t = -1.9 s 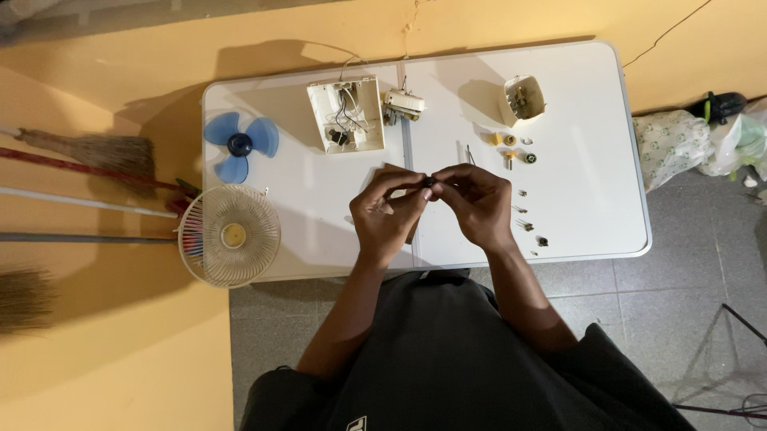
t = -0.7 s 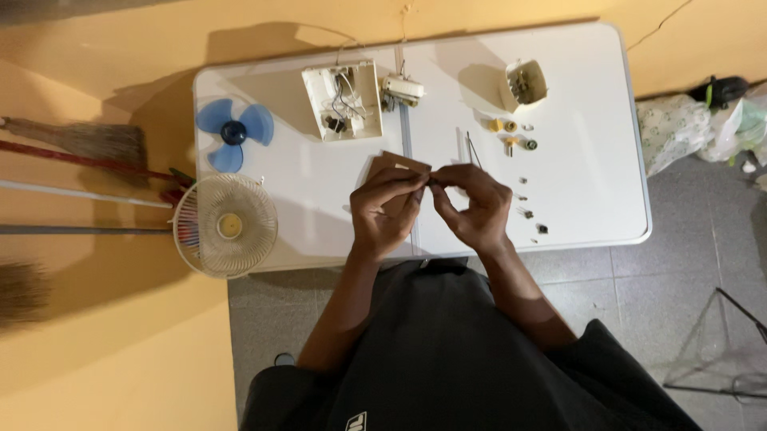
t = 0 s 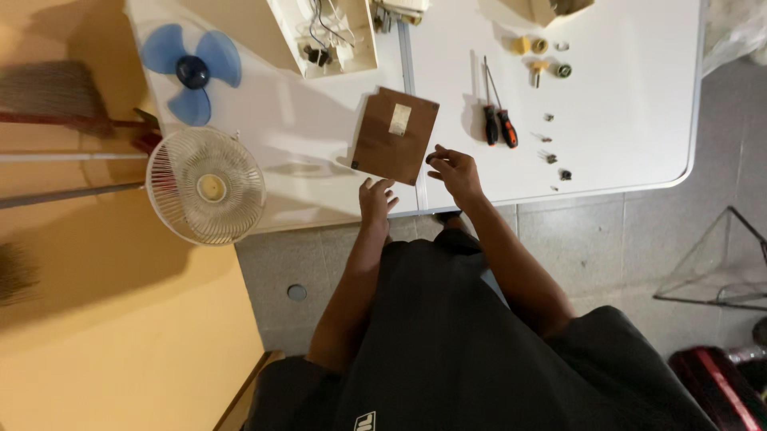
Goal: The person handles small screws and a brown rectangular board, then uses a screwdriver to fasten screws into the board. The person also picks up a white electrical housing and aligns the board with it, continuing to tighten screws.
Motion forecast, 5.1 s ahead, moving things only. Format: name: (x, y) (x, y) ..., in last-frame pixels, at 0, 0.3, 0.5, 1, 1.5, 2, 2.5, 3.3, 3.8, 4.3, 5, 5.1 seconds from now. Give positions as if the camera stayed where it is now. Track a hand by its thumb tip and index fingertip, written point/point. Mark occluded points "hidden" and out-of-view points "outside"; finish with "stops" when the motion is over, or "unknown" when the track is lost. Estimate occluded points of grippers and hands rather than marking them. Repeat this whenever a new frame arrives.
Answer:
brown rectangular board: (394, 135) (394, 135) (395, 132) (399, 140) (407, 82) (450, 83) (482, 96) (531, 136) (446, 113) (453, 100) (427, 83) (440, 83)
black rubber foot with screw: (430, 158) (423, 154) (421, 157) (424, 160) (455, 131) (516, 146) (504, 140) (500, 151) (485, 155) (479, 149) (463, 144) (461, 150)
left hand: (391, 181)/(371, 178) (386, 178)/(369, 173) (386, 178)/(376, 174) (396, 174)/(392, 170) (416, 134)/(418, 121) (455, 146)/(446, 145) (459, 154)/(449, 148) (465, 172)/(466, 157) (477, 163)/(472, 144) (471, 160)/(459, 142) (455, 149)/(444, 128) (455, 155)/(444, 130)
right hand: (433, 158)/(429, 157) (425, 156)/(423, 154) (422, 156)/(419, 156) (427, 160)/(422, 158) (466, 131)/(460, 123) (520, 151)/(523, 138) (510, 145)/(511, 135) (510, 153)/(525, 127) (492, 158)/(491, 150) (490, 152)/(486, 134) (487, 136)/(469, 132) (486, 127)/(474, 112)

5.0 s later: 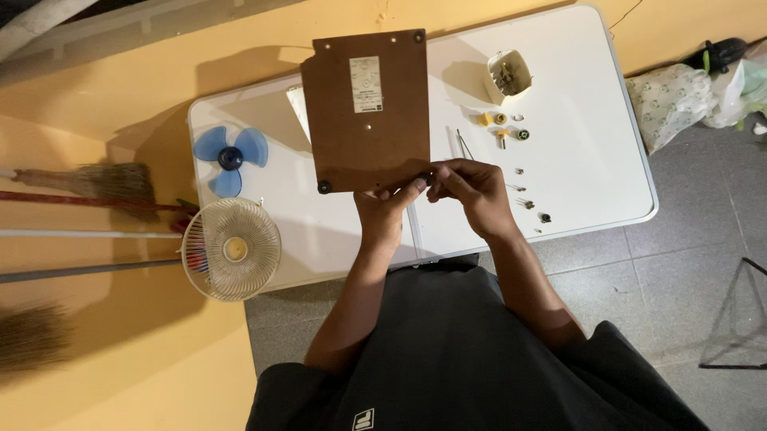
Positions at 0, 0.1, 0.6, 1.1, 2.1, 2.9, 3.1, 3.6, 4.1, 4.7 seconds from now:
brown rectangular board: (367, 114) (379, 118) (394, 161) (398, 195) (391, 195) (425, 221) (429, 209) (467, 221) (494, 239) (475, 211)
black rubber foot with screw: (425, 178) (426, 185) (424, 211) (421, 233) (419, 223) (409, 205) (405, 199) hidden hidden hidden
small metal nut: (538, 231) (538, 231) (538, 231) (538, 231) (538, 231) (538, 231) (538, 231) (538, 231) (554, 249) hidden
left hand: (419, 182)/(409, 167) (421, 188)/(411, 171) (416, 211)/(410, 200) (407, 232)/(404, 230) (392, 218)/(392, 216) (420, 194)/(410, 194) (426, 190)/(423, 179) (444, 198)/(440, 192) (475, 209)/(473, 205) (453, 197)/(448, 188)
right hand: (442, 170)/(429, 170) (442, 165)/(433, 157) (435, 185)/(434, 179) (429, 214)/(428, 209) (435, 212)/(430, 190) (435, 189)/(428, 185) (438, 181)/(430, 176) (511, 205)/(512, 199) (553, 253)/(559, 250) (500, 192)/(504, 183)

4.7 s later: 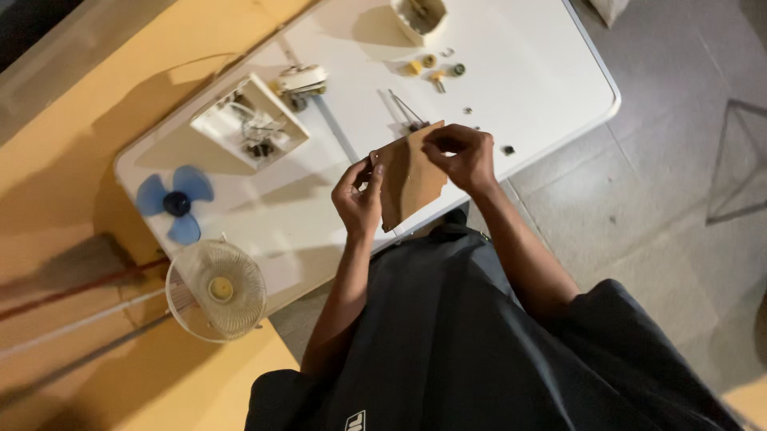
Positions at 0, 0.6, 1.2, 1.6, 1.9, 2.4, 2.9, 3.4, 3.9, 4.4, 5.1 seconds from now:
brown rectangular board: (409, 175) (311, 159) (307, 158) (309, 158) (311, 162) (298, 159) (299, 159) (307, 164) (300, 159) (291, 161) (293, 163)
black rubber foot with screw: hidden (297, 186) (305, 184) (313, 184) (312, 189) (312, 192) stops
small metal nut: hidden hidden (327, 171) (336, 169) (338, 172) stops
left hand: (381, 168)/(373, 159) (311, 185)/(297, 188) (319, 182)/(303, 186) (326, 182)/(303, 186) (327, 188)/(300, 188) (327, 193)/(301, 190) (329, 192)/(300, 193) (327, 193)/(296, 195) (330, 193)/(300, 188) (331, 193)/(299, 190) (332, 192)/(294, 192)
right hand: (428, 146)/(430, 135) (315, 182)/(310, 175) (322, 182)/(316, 173) (332, 182)/(326, 172) (332, 183)/(329, 174) (330, 183)/(327, 177) (332, 191)/(325, 180) (332, 189)/(327, 182) (333, 189)/(326, 180) (338, 180)/(335, 176) (335, 183)/(333, 182)

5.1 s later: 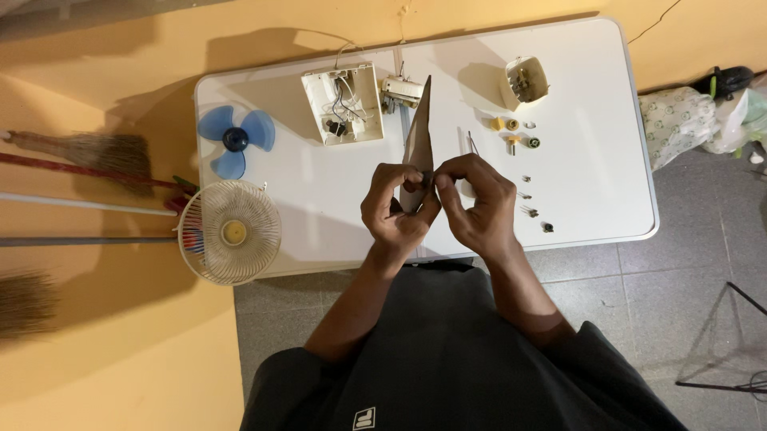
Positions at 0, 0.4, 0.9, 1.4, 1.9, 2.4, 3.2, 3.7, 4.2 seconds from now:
brown rectangular board: (418, 146) (415, 145) (416, 146) (415, 145) (410, 150) (410, 151) (404, 206) (420, 225) (420, 225)
black rubber foot with screw: (425, 180) (425, 177) (425, 178) (424, 178) (460, 194) (462, 195) (449, 230) (443, 245) (443, 245)
left hand: (433, 185)/(414, 167) (434, 186)/(414, 169) (430, 186)/(415, 169) (432, 187)/(415, 171) (456, 207)/(452, 196) (377, 170)/(360, 154) (381, 220)/(376, 212) (388, 214)/(382, 205) (502, 231)/(508, 221)
right hand: (443, 176)/(441, 175) (439, 181)/(440, 172) (440, 176)/(442, 173) (439, 182)/(442, 173) (456, 153)/(446, 158) (461, 165)/(455, 163) (428, 210)/(431, 207) (442, 215)/(449, 203) (544, 255)/(547, 249)

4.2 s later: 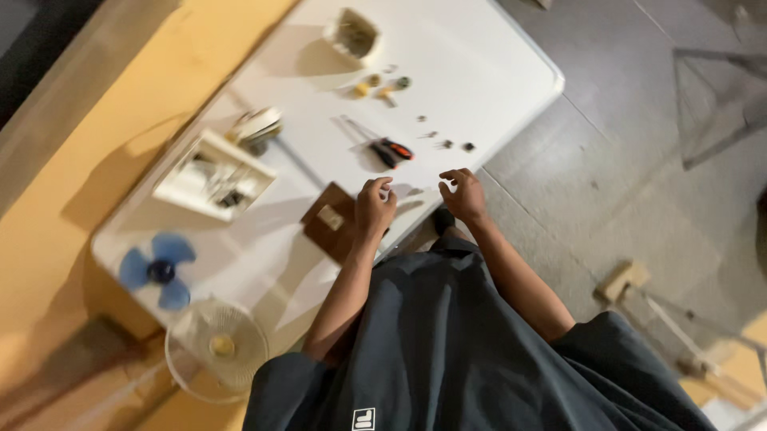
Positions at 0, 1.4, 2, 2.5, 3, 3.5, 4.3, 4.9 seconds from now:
black rubber foot with screw: (469, 147) (466, 165) (380, 149) (306, 181) (309, 194) (317, 193) stops
left hand: (391, 192)/(390, 180) (490, 160)/(486, 149) (382, 165)/(375, 154) (284, 236)/(270, 229) (281, 255)/(269, 248) (292, 250)/(283, 242) (298, 245)/(288, 245) (295, 244)/(285, 242)
right hand: (441, 184)/(441, 176) (505, 162)/(504, 158) (394, 166)/(392, 157) (296, 231)/(290, 227) (294, 234)/(289, 236) (297, 240)/(291, 231) stops

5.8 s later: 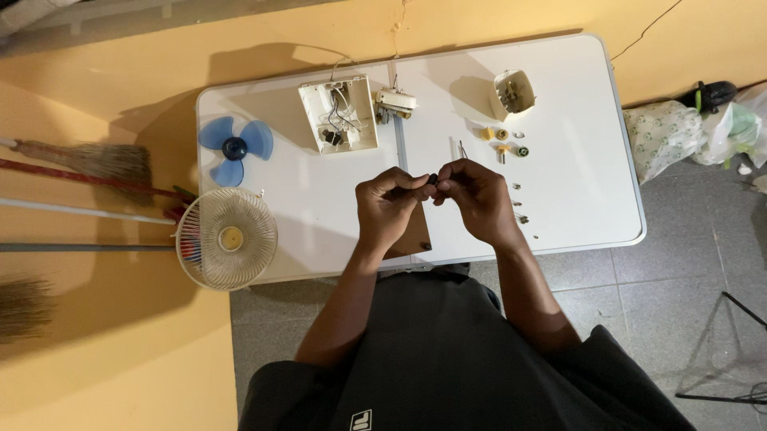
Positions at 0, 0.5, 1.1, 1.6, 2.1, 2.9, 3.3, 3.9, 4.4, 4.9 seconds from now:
brown rectangular board: (406, 225) (406, 225) (406, 225) (406, 225) (406, 225) (406, 225) (415, 223) (423, 205) (436, 200) (441, 196)
black rubber foot with screw: (433, 180) (437, 179) (429, 180) (436, 179) (437, 184) (436, 227) (432, 220) (439, 177) (445, 166) (446, 167)
left hand: (429, 185)/(426, 184) (434, 187)/(430, 177) (430, 185)/(422, 175) (432, 185)/(434, 174) (434, 189)/(435, 178) (399, 219)/(383, 195) (417, 229)/(404, 184) (424, 181)/(429, 172) (430, 171)/(439, 159) (435, 174)/(442, 163)
right hand: (442, 181)/(439, 180) (443, 181)/(445, 181) (435, 187)/(437, 173) (442, 183)/(443, 169) (441, 187)/(445, 175) (434, 228)/(436, 226) (431, 223)/(432, 222) (442, 184)/(446, 174) (451, 172)/(453, 162) (452, 175)/(456, 162)

